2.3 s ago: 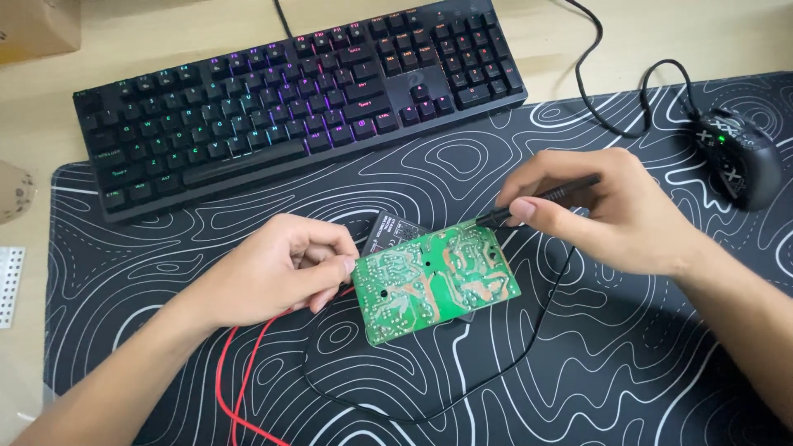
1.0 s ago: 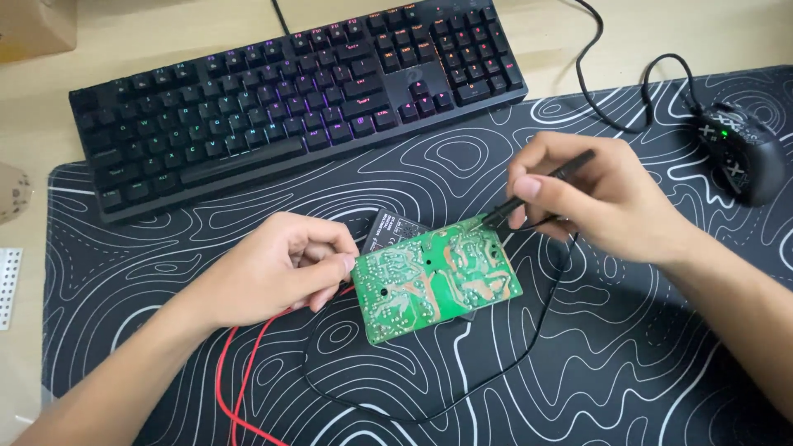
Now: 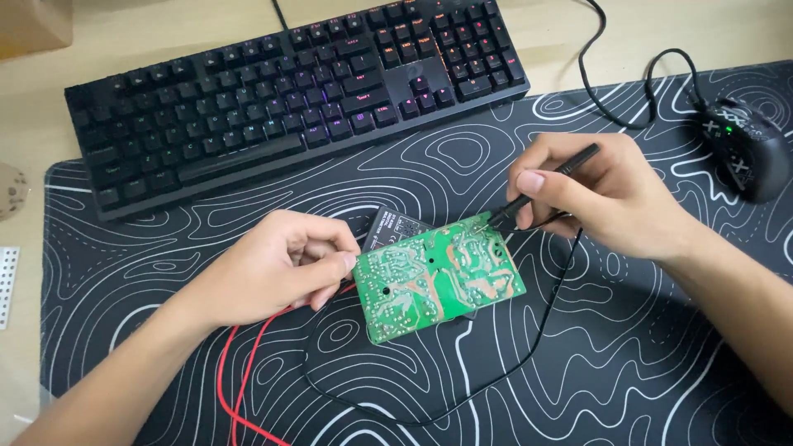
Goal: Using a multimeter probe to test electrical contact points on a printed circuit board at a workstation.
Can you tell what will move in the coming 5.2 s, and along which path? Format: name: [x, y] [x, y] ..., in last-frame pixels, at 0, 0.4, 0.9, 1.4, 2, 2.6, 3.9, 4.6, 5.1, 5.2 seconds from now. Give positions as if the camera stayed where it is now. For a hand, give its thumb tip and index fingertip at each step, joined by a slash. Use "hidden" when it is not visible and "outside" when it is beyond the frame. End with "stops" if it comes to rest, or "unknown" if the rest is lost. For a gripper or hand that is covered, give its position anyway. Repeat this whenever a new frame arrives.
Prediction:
black multimeter probe: [540, 186] [545, 192] [554, 226] [547, 257] [544, 266] [551, 256] [554, 222] stops
right hand: [520, 179]/[516, 198] [523, 186]/[516, 204] [526, 223]/[520, 232] [520, 247]/[518, 252] [516, 254]/[516, 256] [521, 243]/[519, 246] [528, 219]/[522, 223] [522, 216]/[515, 224] stops

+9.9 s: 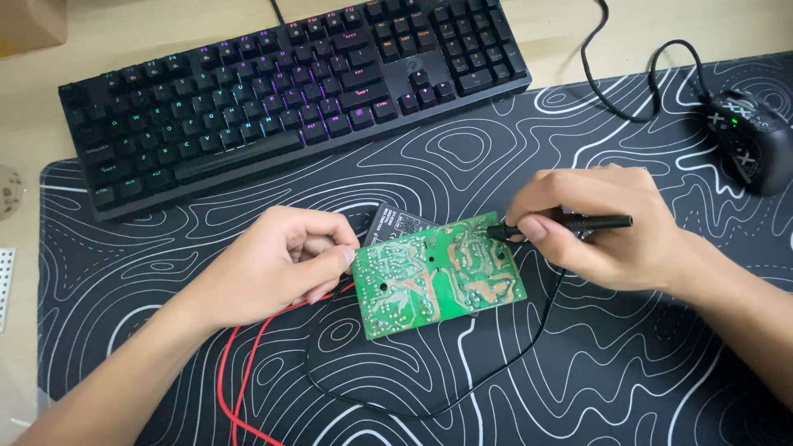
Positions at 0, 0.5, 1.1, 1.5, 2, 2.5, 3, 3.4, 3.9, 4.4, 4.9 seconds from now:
green printed circuit board: [437, 275] [439, 273] [437, 273] [437, 274] [437, 273] [439, 274] [441, 276] [433, 270] [421, 236] [422, 250] [429, 247]
black multimeter probe: [558, 227] [554, 227] [553, 227] [553, 228] [552, 229] [549, 248] [554, 245] [556, 222] [545, 183] [544, 175] [545, 169]
left hand: [352, 257]/[342, 279] [350, 257]/[342, 279] [350, 257]/[344, 279] [351, 257]/[342, 279] [349, 257]/[341, 279] [350, 258]/[342, 282] [354, 261]/[346, 285] [350, 242]/[346, 267] [341, 202]/[342, 235] [334, 198]/[329, 228] [342, 234]/[363, 239]
right hand: [527, 217]/[519, 227] [526, 216]/[518, 228] [525, 214]/[517, 229] [524, 214]/[517, 227] [524, 215]/[516, 227] [518, 233]/[514, 241] [520, 238]/[523, 241] [525, 219]/[509, 222] [524, 185]/[476, 189] [530, 177]/[487, 185] [529, 173]/[487, 179]

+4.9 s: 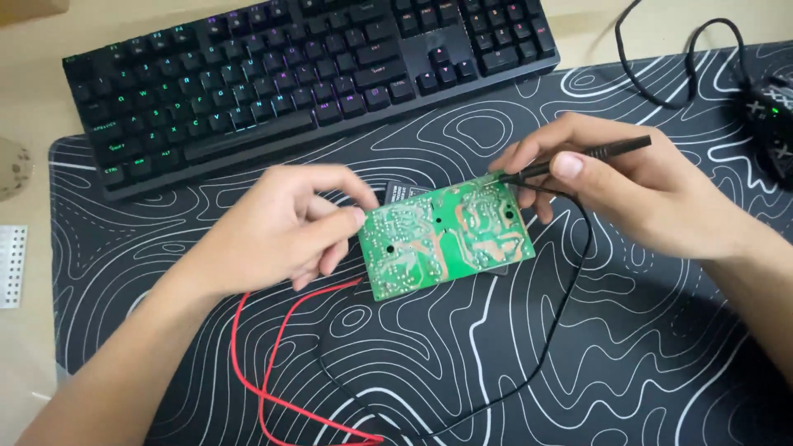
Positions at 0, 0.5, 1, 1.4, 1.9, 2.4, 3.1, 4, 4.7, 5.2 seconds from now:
green printed circuit board: [446, 237] [445, 235] [443, 237] [429, 195] [391, 184] [378, 186] [381, 189] [399, 208] [475, 228] [480, 228]
black multimeter probe: [575, 160] [584, 161] [576, 157] [590, 139] [565, 184] [506, 199] [504, 199] [517, 175] [589, 183] [642, 145]
red multimeter probe: hidden hidden hidden [296, 212] [270, 205] [254, 213] [260, 214] hidden hidden hidden
black digital multimeter: [406, 193] [406, 193] [406, 193] [406, 193] [406, 193] [451, 235] [454, 234] [459, 240] hidden hidden
left hand: [356, 220]/[377, 226] [358, 229]/[344, 265] [355, 221]/[350, 254] [333, 172]/[334, 212] [304, 169]/[299, 205] [291, 174]/[289, 207] [295, 173]/[286, 210] [318, 179]/[310, 218] [382, 204]/[379, 236] [388, 205]/[384, 234]
right hand: [558, 164]/[511, 167] [564, 162]/[520, 168] [558, 157]/[513, 175] [581, 132]/[523, 150] [529, 196]/[504, 175] [466, 235]/[466, 202] [469, 220]/[466, 215] [501, 271]/[478, 180] [561, 219]/[549, 210] [622, 172]/[589, 150]

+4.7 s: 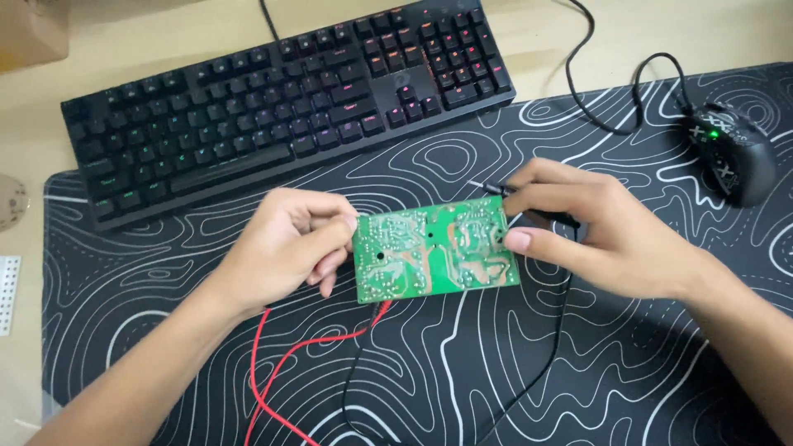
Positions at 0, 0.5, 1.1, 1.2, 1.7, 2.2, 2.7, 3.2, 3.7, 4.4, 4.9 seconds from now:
green printed circuit board: [436, 249] [444, 249] [443, 248] [443, 250] [443, 249] [471, 249] [457, 247] stops
black multimeter probe: [535, 206] [578, 171] [569, 185] [557, 186] [550, 184] [573, 173] [575, 164] [712, 150] [685, 180] [593, 188] [574, 195]
left hand: [352, 229]/[349, 259] [359, 230]/[354, 256] [361, 228]/[350, 262] [361, 228]/[350, 262] [360, 229]/[346, 263] [380, 243]/[374, 272] [374, 243]/[361, 275] [373, 245]/[358, 276] [373, 243]/[363, 275] [378, 237]/[366, 273] [373, 238]/[361, 278]
right hand: [511, 240]/[505, 231] [562, 196]/[535, 177] [556, 194]/[512, 196] [533, 200]/[502, 200] [523, 197]/[496, 199] [551, 190]/[548, 220] [547, 181]/[530, 192] [674, 145]/[683, 122] [640, 172]/[632, 146] [575, 187]/[524, 197] [545, 196]/[503, 181]

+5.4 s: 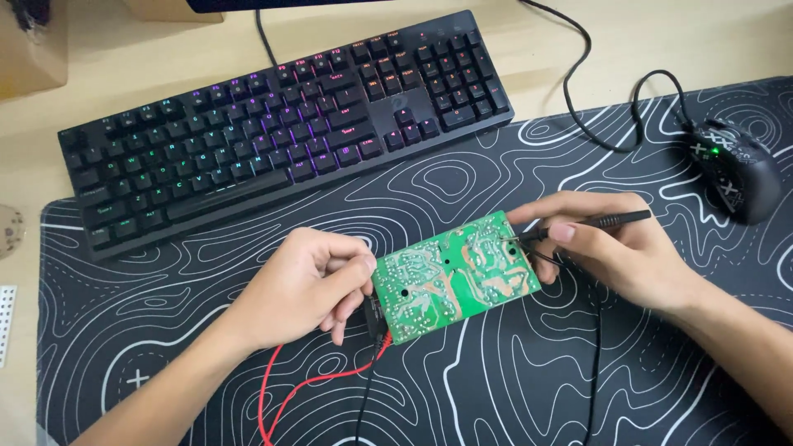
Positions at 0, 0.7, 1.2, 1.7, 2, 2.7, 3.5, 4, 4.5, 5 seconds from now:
black multimeter probe: [582, 225] [584, 228] [583, 230] [582, 221] [579, 221] [576, 212] stops
right hand: [551, 231]/[509, 217] [551, 233]/[511, 221] [548, 232]/[529, 233] [551, 224]/[523, 220] [547, 225]/[520, 229] [551, 211]/[511, 207] [552, 207]/[511, 220] stops

